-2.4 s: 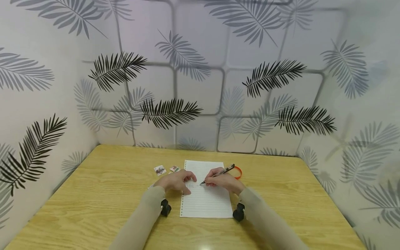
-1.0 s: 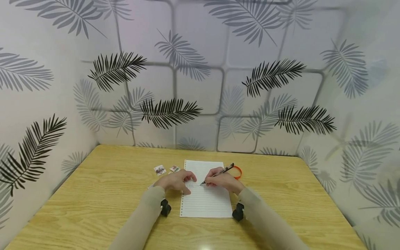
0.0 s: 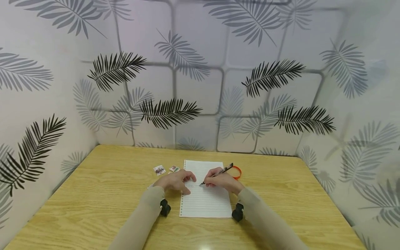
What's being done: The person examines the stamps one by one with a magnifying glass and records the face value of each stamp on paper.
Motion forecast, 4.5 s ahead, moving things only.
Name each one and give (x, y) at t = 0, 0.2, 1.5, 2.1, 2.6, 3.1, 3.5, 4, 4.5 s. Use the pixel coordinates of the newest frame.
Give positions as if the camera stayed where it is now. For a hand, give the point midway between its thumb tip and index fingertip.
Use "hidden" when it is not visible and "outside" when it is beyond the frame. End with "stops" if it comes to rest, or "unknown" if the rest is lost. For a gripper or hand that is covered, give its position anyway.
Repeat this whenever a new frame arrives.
black pen: (217, 174) (217, 175) (218, 174) (223, 172) (226, 175) (222, 180) (225, 181) (238, 180) (245, 182)
right hand: (206, 178) (206, 178) (206, 175) (209, 170) (213, 168) (220, 161) (220, 164) (231, 163) (238, 166)

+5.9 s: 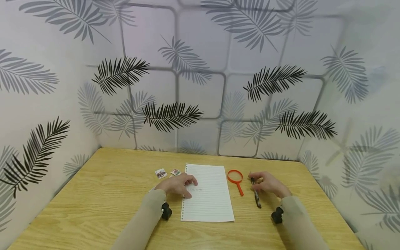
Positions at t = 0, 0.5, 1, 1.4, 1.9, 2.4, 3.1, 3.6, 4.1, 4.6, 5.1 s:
orange magnifying glass: (237, 181) (237, 181) (237, 181) (237, 181) (237, 180) (238, 179) (233, 173) (220, 175) (206, 176) (194, 175) (189, 175)
left hand: (196, 186) (195, 186) (195, 186) (195, 186) (195, 186) (195, 186) (195, 180) (185, 170) (179, 166) stops
right hand: (247, 177) (247, 178) (243, 176) (236, 179) (233, 182) (235, 181) (229, 176) (220, 177) (208, 177) (199, 177) (194, 176)

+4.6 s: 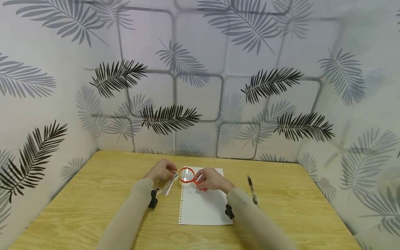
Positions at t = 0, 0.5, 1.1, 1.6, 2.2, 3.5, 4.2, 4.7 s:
orange magnifying glass: (191, 178) (186, 179) (184, 179) (185, 179) (185, 180) (202, 176) (221, 178) (234, 181)
left hand: (178, 169) (178, 171) (177, 171) (177, 171) (177, 172) (185, 167) (197, 176) (197, 185)
right hand: (197, 180) (193, 179) (191, 178) (192, 178) (192, 180) (205, 180) (218, 181) (230, 183)

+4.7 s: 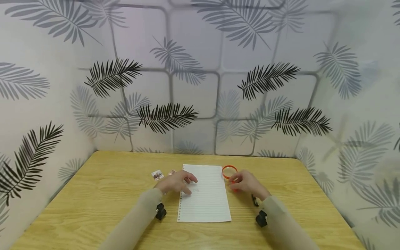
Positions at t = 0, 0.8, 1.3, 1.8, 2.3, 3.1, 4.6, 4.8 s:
black pen: (253, 196) (253, 196) (253, 196) (253, 196) (253, 196) (250, 191) (244, 186) (240, 185)
right hand: (228, 180) (231, 183) (231, 182) (238, 179) (245, 179) (244, 182) (239, 176) (235, 175)

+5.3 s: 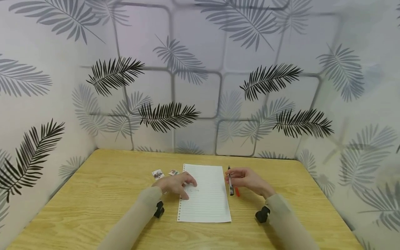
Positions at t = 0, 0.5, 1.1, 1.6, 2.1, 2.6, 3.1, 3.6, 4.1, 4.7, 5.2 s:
black pen: (230, 181) (234, 175) (227, 177) (222, 178) stops
right hand: (227, 173) (222, 172) (214, 173) (209, 179) stops

